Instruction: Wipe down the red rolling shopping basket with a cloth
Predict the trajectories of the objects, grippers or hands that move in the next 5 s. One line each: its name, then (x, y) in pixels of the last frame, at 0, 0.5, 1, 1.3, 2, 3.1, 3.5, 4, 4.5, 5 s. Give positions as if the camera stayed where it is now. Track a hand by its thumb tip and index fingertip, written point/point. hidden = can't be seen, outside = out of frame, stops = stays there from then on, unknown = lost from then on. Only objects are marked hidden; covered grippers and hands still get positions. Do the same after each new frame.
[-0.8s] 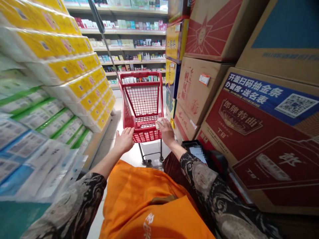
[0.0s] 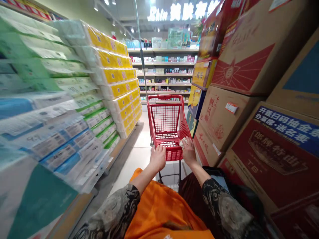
red rolling shopping basket: (167, 130) (170, 131) (169, 133) (166, 130) (164, 132) (159, 133) (159, 133) (161, 133) (162, 136) (162, 137)
small white cloth: (182, 143) (192, 140) (181, 150) (193, 146) (193, 144) (176, 138) (177, 139) (185, 139) (168, 136) (140, 128)
left hand: (164, 156)/(165, 146) (171, 159)/(173, 147) (167, 150)/(170, 140) (168, 144)/(171, 133) (160, 143)/(164, 133) (156, 148)/(160, 135) (156, 148)/(159, 135) (158, 147)/(161, 135) (175, 141)/(176, 136) (146, 133)/(147, 127)
right hand: (186, 147)/(182, 140) (194, 144)/(189, 138) (185, 153)/(180, 147) (195, 147)/(190, 144) (196, 150)/(193, 141) (181, 143)/(177, 136) (181, 144)/(177, 136) (188, 144)/(184, 137) (178, 149)/(177, 138) (182, 149)/(179, 140)

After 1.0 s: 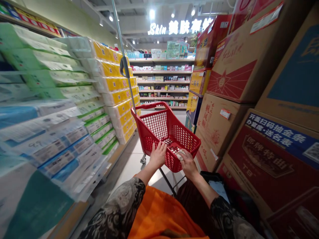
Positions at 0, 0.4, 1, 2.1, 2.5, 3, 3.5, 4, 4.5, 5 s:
red rolling shopping basket: (167, 138) (165, 136) (162, 137) (158, 139) (158, 139) (159, 138) (161, 141) stops
small white cloth: (179, 155) (190, 151) (191, 149) (174, 143) (175, 144) (183, 144) (166, 141) (140, 133) (141, 134) (153, 138)
left hand: (165, 155)/(168, 146) (166, 149)/(169, 138) (159, 148)/(162, 138) (154, 153)/(159, 140) (155, 153)/(158, 140) (157, 152)/(159, 140) (173, 146)/(174, 141) (145, 139)/(146, 132) (143, 137)/(145, 132) (155, 139)/(155, 135)
right hand: (183, 158)/(178, 152) (193, 152)/(188, 149) (193, 155)/(191, 146) (180, 148)/(176, 141) (179, 149)/(175, 142) (185, 149)/(182, 142) (176, 154)/(175, 143) (180, 155)/(177, 145) (185, 157)/(183, 146) (187, 156)/(184, 145)

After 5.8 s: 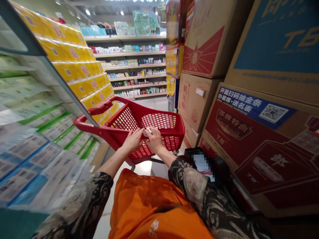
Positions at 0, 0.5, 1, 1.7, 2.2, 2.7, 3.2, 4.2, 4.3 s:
small white cloth: (147, 132) (176, 133) (178, 133) (177, 134) (167, 134) (174, 134) (165, 135) (158, 132) (151, 132)
left hand: (141, 141)/(145, 129) (143, 142)/(143, 131) (142, 142)/(143, 131) (144, 143)/(144, 131) (144, 143)/(144, 131) (146, 143)/(145, 131) (141, 142)/(140, 129) (134, 140)/(133, 128) (133, 140)/(133, 129)
right hand: (146, 139)/(145, 130) (173, 136)/(173, 133) (176, 138)/(174, 131) (174, 139)/(173, 131) (168, 135)/(167, 131) (172, 135)/(176, 130) (165, 136)/(164, 132) (160, 133)/(157, 129) (152, 133)/(149, 130)

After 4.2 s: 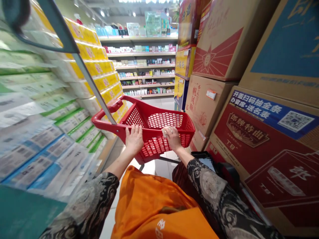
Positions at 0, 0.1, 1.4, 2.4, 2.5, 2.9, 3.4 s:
red rolling shopping basket: (151, 129) (152, 130) (155, 131) (155, 128) stops
small white cloth: (165, 131) (157, 131) (110, 125) (131, 147) (133, 146) (146, 138) (161, 134)
left hand: (141, 138)/(141, 126) (140, 138)/(141, 126) (111, 142)/(109, 130) (133, 143)/(137, 140) (134, 144)/(137, 140) (141, 155)/(140, 145) (152, 155)/(154, 141)
right hand: (166, 132)/(164, 128) (159, 132)/(156, 129) (111, 128)/(106, 127) (134, 149)/(128, 142) (136, 145)/(129, 139) (146, 144)/(140, 142) (163, 140)/(157, 138)

